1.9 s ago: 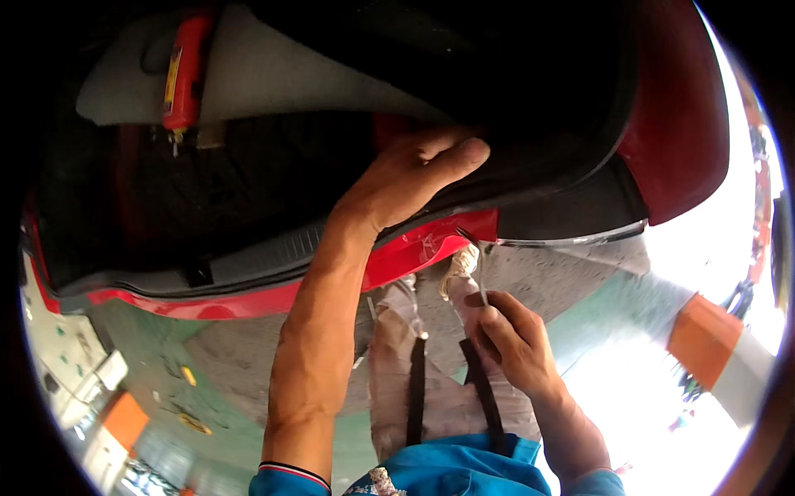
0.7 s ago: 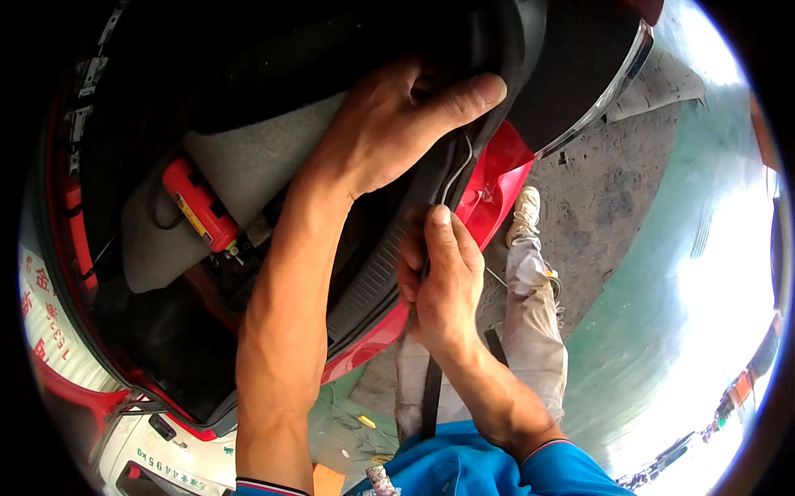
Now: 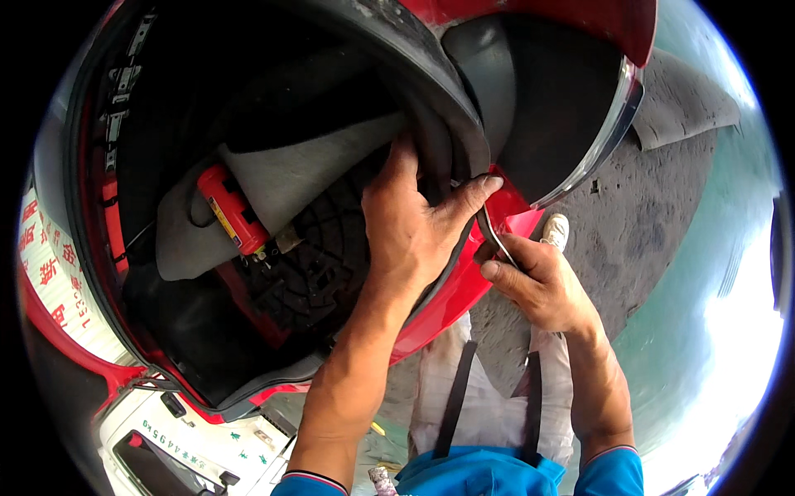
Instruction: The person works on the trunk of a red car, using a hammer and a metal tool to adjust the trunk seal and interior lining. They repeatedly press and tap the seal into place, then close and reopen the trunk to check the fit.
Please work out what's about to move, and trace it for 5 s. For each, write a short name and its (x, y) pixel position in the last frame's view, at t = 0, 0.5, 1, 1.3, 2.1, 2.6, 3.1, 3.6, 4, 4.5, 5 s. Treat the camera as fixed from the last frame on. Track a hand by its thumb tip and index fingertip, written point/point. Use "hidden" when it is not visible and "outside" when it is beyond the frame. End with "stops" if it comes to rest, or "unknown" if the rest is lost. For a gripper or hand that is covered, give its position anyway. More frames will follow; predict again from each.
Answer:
flat metal pry tool: (493, 237) (519, 224) (505, 211) (569, 305) (345, 212) stops
left hand: (488, 178)/(449, 137) (482, 162)/(444, 142) (483, 157)/(435, 134) (489, 152)/(430, 129) (506, 148)/(450, 125) (473, 152)/(400, 143) (497, 159)/(429, 120) (477, 143)/(422, 126) (495, 161)/(436, 141) (491, 145)/(430, 131) (481, 153)/(421, 140)
right hand: (487, 268)/(488, 265) (507, 259)/(511, 258) (503, 254)/(515, 266) (555, 349)/(563, 356) (316, 195)/(318, 168) (464, 146)/(447, 120) (465, 141)/(450, 120) (443, 143)/(425, 125) (466, 167)/(442, 152) (461, 153)/(423, 140) (449, 169)/(404, 149)

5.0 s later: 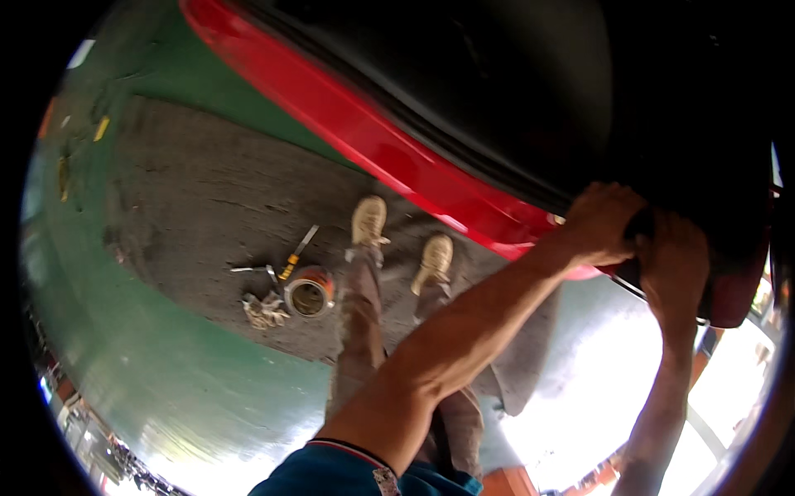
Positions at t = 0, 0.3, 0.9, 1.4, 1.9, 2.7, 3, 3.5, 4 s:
left hand: (639, 251)/(644, 210) (632, 249)/(643, 212) (553, 164)/(523, 166) (560, 162)/(540, 156) (550, 197)/(556, 158) (572, 182)/(560, 139) (590, 87)/(579, 40) (542, 86)/(526, 44) (496, 102)/(472, 95)
right hand: (651, 238)/(663, 215) (646, 235)/(658, 214) (633, 243)/(659, 220) (640, 232)/(662, 213) (640, 244)/(663, 217) (639, 251)/(660, 230) (633, 254)/(660, 226) (633, 255)/(657, 227) (595, 261)/(609, 230)

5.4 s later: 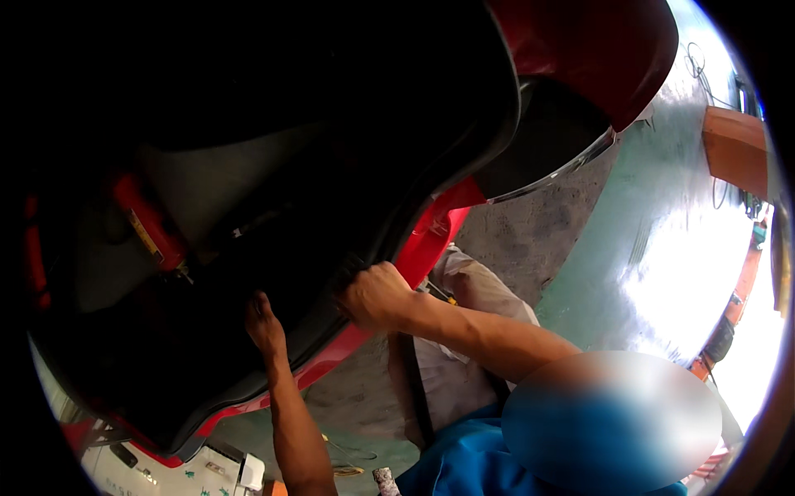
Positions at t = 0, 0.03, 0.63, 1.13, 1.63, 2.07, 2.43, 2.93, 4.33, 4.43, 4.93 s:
left hand: (260, 295)/(257, 290) (259, 299)/(256, 294) (277, 310)/(283, 319) (283, 310)/(288, 315) (288, 303)/(289, 312) (296, 299)/(294, 301) (219, 359)/(217, 360) (223, 380)/(214, 383) (219, 409)/(218, 409) stops
right hand: (345, 309)/(349, 300) (342, 304)/(345, 296) (324, 256)/(334, 254) (341, 249)/(350, 249) (320, 263)/(328, 258) (349, 242)/(352, 224) (356, 216)/(362, 196) (312, 229)/(320, 209) (214, 383)/(208, 374) (216, 384)/(208, 375) (211, 399)/(207, 382)

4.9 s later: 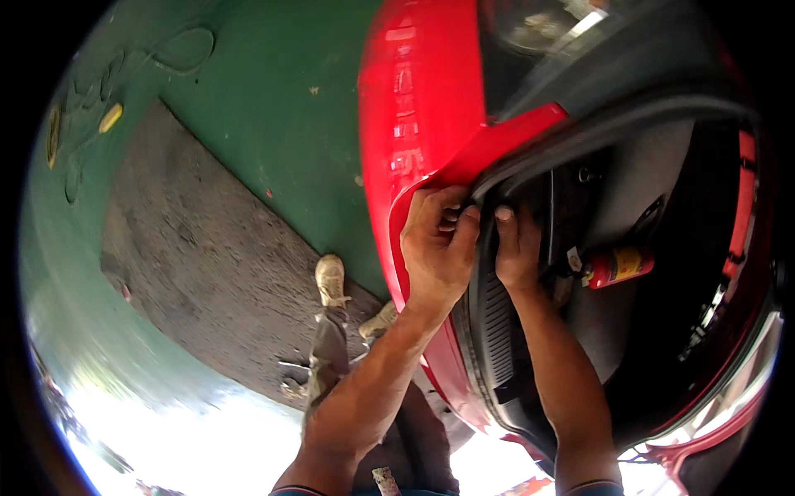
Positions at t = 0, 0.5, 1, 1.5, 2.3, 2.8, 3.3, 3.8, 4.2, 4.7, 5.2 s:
cigarette: (385, 481) (385, 481) (385, 481) (362, 470) (367, 493) (277, 302) (240, 299) (276, 319) (373, 485) outside outside
left hand: (472, 210)/(465, 194) (478, 233)/(472, 197) (463, 239)/(456, 199) outside outside (281, 325)/(279, 298) (240, 321)/(240, 295) (324, 397)/(328, 367) outside outside outside
right hand: (502, 208)/(501, 187) (503, 212)/(500, 197) (504, 211)/(504, 195) (494, 213)/(500, 191) (498, 206)/(497, 185) (526, 215)/(521, 201) (507, 210)/(511, 199) (370, 388)/(381, 371) (356, 424)/(356, 423) (319, 411)/(311, 404) (313, 396)/(304, 389)

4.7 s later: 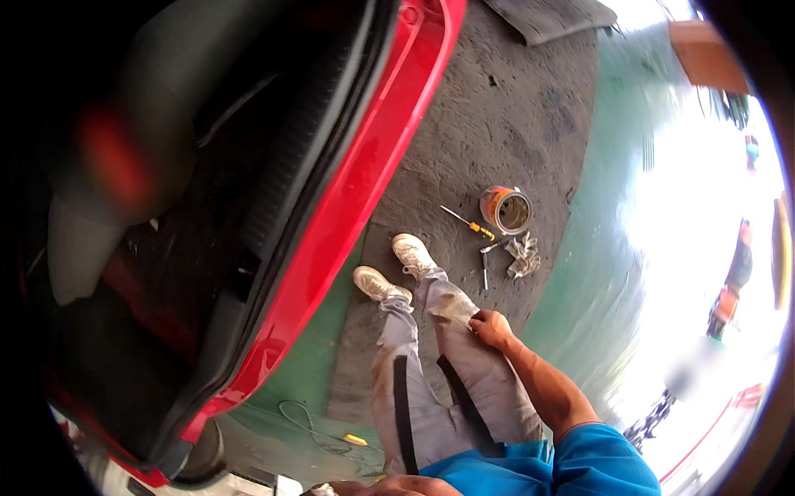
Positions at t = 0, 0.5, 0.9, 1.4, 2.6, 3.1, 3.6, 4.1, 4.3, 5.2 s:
flat metal pry tool: (236, 109) (236, 109) (236, 109) (236, 109) (175, 206) (219, 422) (210, 418) (206, 415) (207, 412) (236, 431)
metal-handled hammer: (159, 277) (159, 277) (159, 277) (159, 277) (159, 277) (159, 277) (159, 277) (159, 277) (159, 277) (164, 242)
cigarette: (323, 490) outside stops
left hand: outside (406, 439)/(420, 404) (260, 369)/(249, 342) (217, 308)/(218, 301) (220, 305)/(214, 304) (222, 424)/(223, 405) (206, 407)/(211, 392) (204, 401)/(211, 391) (209, 395)/(216, 386) (214, 402)/(216, 388)
right hand: (471, 322)/(472, 320) (456, 324)/(456, 324) (451, 312)/(452, 312) (411, 240)/(414, 229) (202, 196)/(209, 184) (244, 425)/(229, 399) (225, 430)/(211, 404) (225, 436)/(217, 412) (228, 439)/(221, 413) (175, 239)/(164, 233)

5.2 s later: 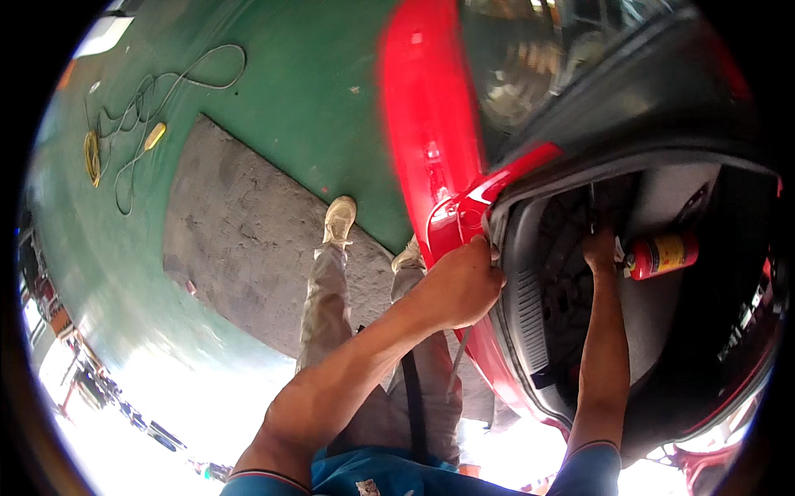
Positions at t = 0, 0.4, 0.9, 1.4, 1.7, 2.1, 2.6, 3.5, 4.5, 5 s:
flat metal pry tool: (463, 341) (476, 347) (482, 351) (506, 243) (494, 255) (501, 240) (511, 227) (516, 235) (518, 252) (525, 259)
metal-handled hammer: (593, 205) (600, 223) (609, 252) (572, 380) (581, 386) (572, 388) (476, 264) (447, 260) (392, 261) (360, 268)
left hand: (493, 270)/(489, 250) (504, 276)/(493, 265) (508, 274)/(492, 265) (528, 298)/(500, 253) (506, 297)/(489, 258) (506, 290)/(497, 266) (535, 301)/(541, 295) (524, 325)/(528, 311) (532, 321)/(531, 324) (536, 330)/(535, 331)
right hand: (584, 226)/(596, 213) (587, 203)/(601, 185) (605, 275)/(613, 267) (546, 395)/(563, 382) (555, 397)/(577, 379) (544, 397)/(561, 384) (500, 298)/(529, 276) (479, 296)/(510, 266) (436, 329)/(428, 256) (403, 345)/(394, 274)

